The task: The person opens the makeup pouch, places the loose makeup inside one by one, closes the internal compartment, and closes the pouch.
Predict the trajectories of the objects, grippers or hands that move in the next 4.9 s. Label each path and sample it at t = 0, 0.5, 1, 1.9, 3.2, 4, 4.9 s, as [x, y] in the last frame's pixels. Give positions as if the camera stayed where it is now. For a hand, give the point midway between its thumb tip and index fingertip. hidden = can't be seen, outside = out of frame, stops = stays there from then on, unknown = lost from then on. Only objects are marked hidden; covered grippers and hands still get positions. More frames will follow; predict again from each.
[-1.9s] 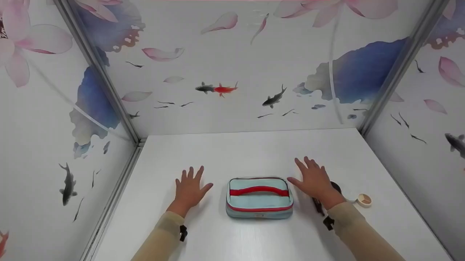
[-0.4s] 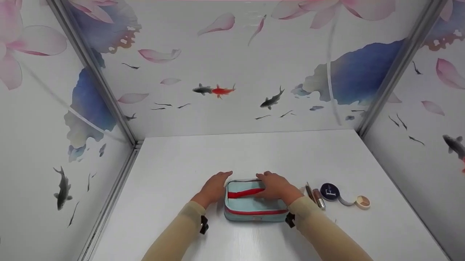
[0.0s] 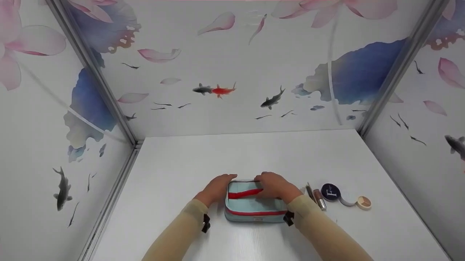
light blue makeup pouch with red handle and lining: [257, 201] [257, 201] [256, 202] [256, 202] [256, 201] [253, 195] [252, 192]
left hand: [238, 181] [236, 181] [236, 184] [233, 185] [231, 184] [227, 181] [225, 184]

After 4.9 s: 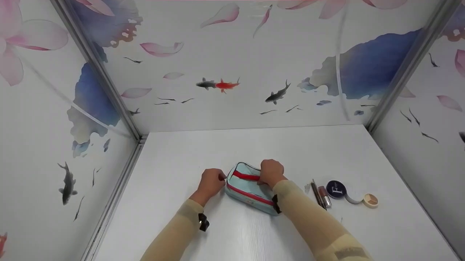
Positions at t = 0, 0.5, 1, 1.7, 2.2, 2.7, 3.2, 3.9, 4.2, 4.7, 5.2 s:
left hand: [229, 180] [229, 184] [230, 189] [235, 192] [237, 194] [240, 196] [243, 198] [251, 202] [253, 203] [257, 205] [263, 208]

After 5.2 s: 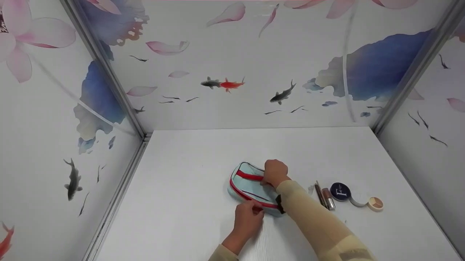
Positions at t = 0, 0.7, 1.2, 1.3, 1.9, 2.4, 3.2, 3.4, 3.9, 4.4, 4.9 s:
left hand: [266, 208] [271, 210] [262, 199] [259, 191] [259, 176] [262, 179] [252, 175] stops
right hand: [266, 178] [266, 178] [266, 180] [267, 181] [268, 182] [271, 178] [279, 187] [279, 193] [278, 208] [270, 210] [271, 207]

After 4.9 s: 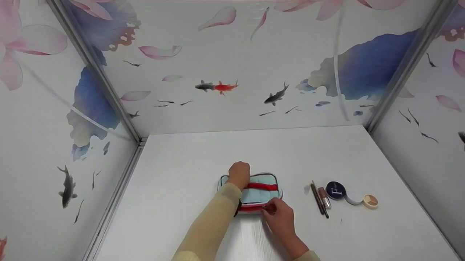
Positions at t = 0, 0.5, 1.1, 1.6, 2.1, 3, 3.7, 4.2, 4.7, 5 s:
light blue makeup pouch with red handle and lining: [249, 194] [249, 194] [249, 193] [249, 193] [249, 193] [250, 198] [251, 200] [251, 201] stops
left hand: [249, 175] [250, 174] [253, 175] [254, 176] [254, 178] [256, 181] [256, 183] [256, 183] [257, 187] [257, 187]
right hand: [268, 208] [270, 209] [274, 206] [280, 206] [284, 204] [289, 203] [289, 200] [289, 197] [287, 196] [286, 194]

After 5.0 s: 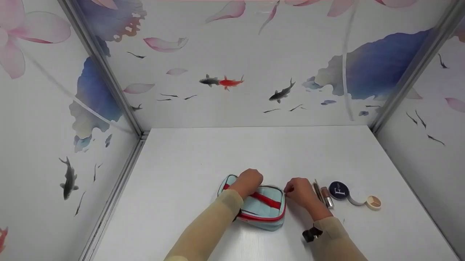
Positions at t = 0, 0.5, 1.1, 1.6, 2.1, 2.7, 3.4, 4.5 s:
left hand: [259, 185] [260, 185] [262, 188] [262, 180] [256, 184] [248, 211] [253, 195] [240, 157]
right hand: [288, 193] [286, 191] [283, 191] [289, 183] [289, 195] [289, 195] [299, 193] [295, 210]

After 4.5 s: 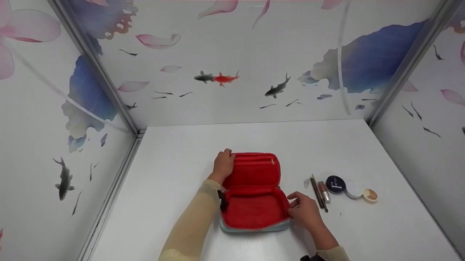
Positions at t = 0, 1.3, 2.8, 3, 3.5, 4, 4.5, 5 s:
dark makeup pencil with silver cap: [320, 196] [320, 196] [309, 195] [309, 195] [310, 193] [305, 186] [300, 178] [291, 174]
left hand: [237, 154] [248, 168] [249, 167] [249, 167] [250, 166] [251, 164] [258, 168] [262, 171]
right hand: [292, 205] [320, 199] [319, 206] [319, 206] [321, 204] [315, 196] [311, 187] [305, 178]

